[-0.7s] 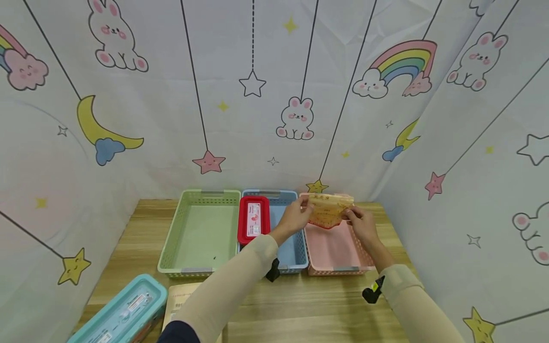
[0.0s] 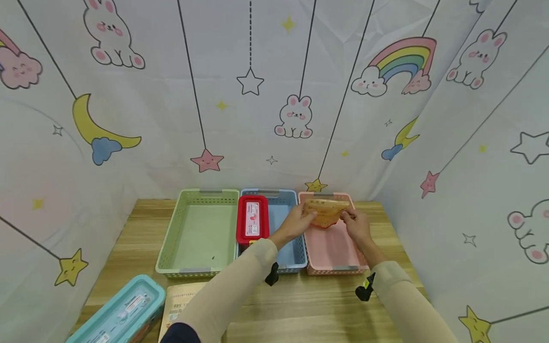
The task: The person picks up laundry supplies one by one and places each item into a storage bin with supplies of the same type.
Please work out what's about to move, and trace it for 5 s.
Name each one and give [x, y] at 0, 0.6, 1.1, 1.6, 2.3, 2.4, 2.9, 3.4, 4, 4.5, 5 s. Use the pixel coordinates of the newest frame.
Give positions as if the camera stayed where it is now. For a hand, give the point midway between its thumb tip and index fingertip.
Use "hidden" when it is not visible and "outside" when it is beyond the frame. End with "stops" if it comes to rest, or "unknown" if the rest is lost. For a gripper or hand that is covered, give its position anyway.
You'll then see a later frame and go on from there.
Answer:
left hand: [309, 204] [307, 205] [309, 202] [306, 202] [304, 203] [304, 202] [296, 195] [293, 186] [290, 190] [265, 199] [257, 201]
right hand: [337, 209] [334, 208] [335, 205] [336, 207] [338, 207] [339, 206] [341, 199] [330, 194] [314, 192] [304, 199] [297, 200]

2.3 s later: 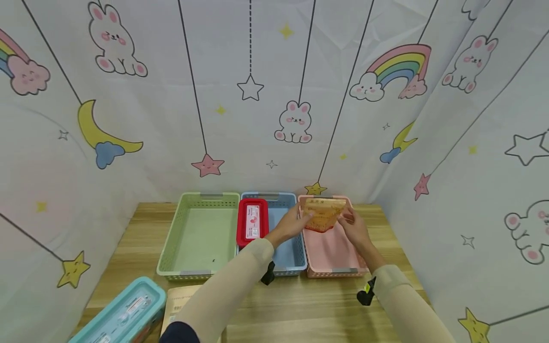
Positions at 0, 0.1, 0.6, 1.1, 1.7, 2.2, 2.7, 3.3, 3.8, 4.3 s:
left hand: [304, 206] [303, 205] [295, 198] [293, 190] [289, 194] [266, 203] [258, 205] [243, 218] [228, 237] [220, 249]
right hand: [337, 210] [338, 209] [340, 203] [330, 197] [313, 196] [304, 203] [297, 204] [283, 215] [271, 219] [257, 230]

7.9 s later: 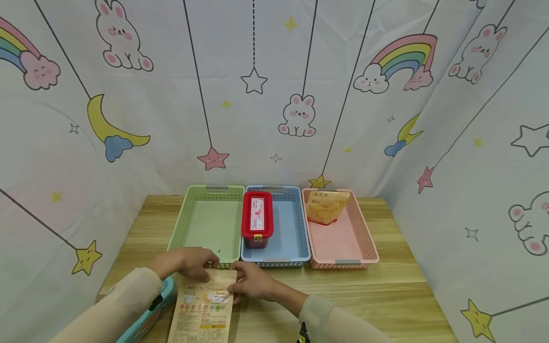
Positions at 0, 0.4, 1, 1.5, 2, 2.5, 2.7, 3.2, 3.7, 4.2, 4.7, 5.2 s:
tan pouch with printed instructions: [204, 307] [207, 306] [213, 303] [217, 279] [224, 264] [232, 248] [235, 240] [240, 231] [246, 226] [253, 220] [261, 215] [270, 213]
left hand: [205, 275] [199, 284] [199, 282] [206, 259] [211, 243] [218, 228] [220, 223] [221, 216] [226, 210] [231, 207] [237, 205] [248, 202]
right hand: [224, 281] [228, 284] [230, 279] [236, 259] [241, 247] [252, 235] [254, 231] [259, 223] [265, 219] [272, 213] [278, 208] [287, 205]

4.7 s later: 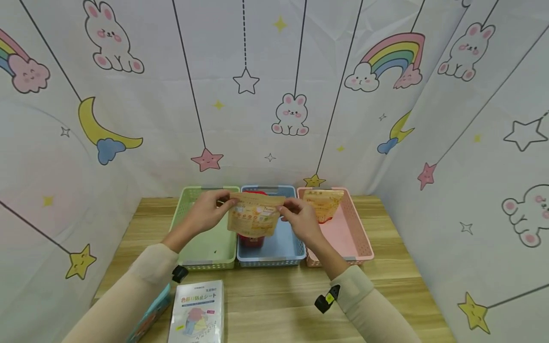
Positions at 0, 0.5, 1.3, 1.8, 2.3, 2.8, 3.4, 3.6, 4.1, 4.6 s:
tan pouch with printed instructions: [255, 214] [264, 212] [277, 208] [286, 207] [295, 207] [304, 205] [321, 202] [325, 202] [329, 205] [328, 208]
left hand: [231, 205] [242, 202] [256, 198] [267, 196] [276, 196] [284, 195] [302, 193] [306, 193] [309, 194] [310, 198]
right hand: [273, 207] [281, 204] [293, 199] [302, 198] [311, 197] [318, 194] [336, 193] [340, 192] [345, 196] [346, 199]

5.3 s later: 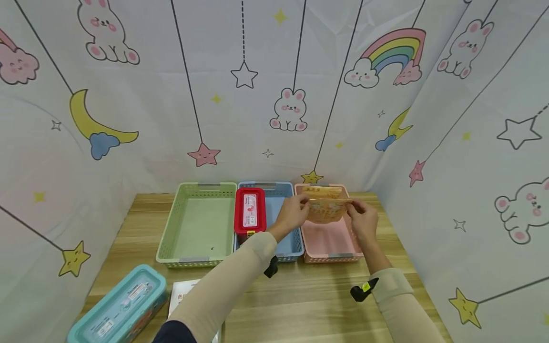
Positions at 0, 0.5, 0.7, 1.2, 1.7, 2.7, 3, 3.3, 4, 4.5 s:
tan pouch with printed instructions: [326, 211] [324, 215] [323, 217] [326, 219] [326, 217] [328, 219] [328, 219] stops
left hand: [306, 201] [305, 206] [305, 209] [308, 212] [307, 209] [306, 209] [305, 208] [301, 207] [290, 199] [271, 198]
right hand: [342, 201] [340, 206] [339, 209] [339, 212] [339, 211] [341, 209] [341, 204] [338, 200] [329, 197] [319, 197]

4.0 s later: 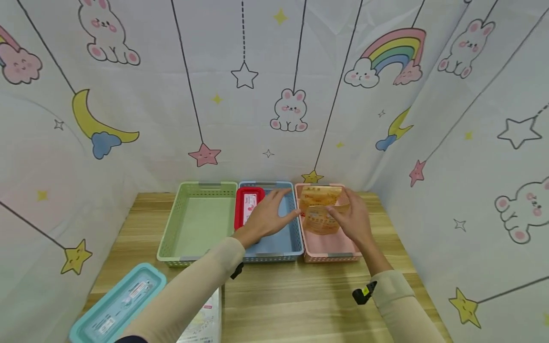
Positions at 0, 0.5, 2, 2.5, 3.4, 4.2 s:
left hand: [290, 199] [271, 198] [240, 202] [224, 205] [197, 219] [162, 228]
right hand: [329, 196] [319, 197] [299, 201] [294, 204] [272, 215] [252, 225]

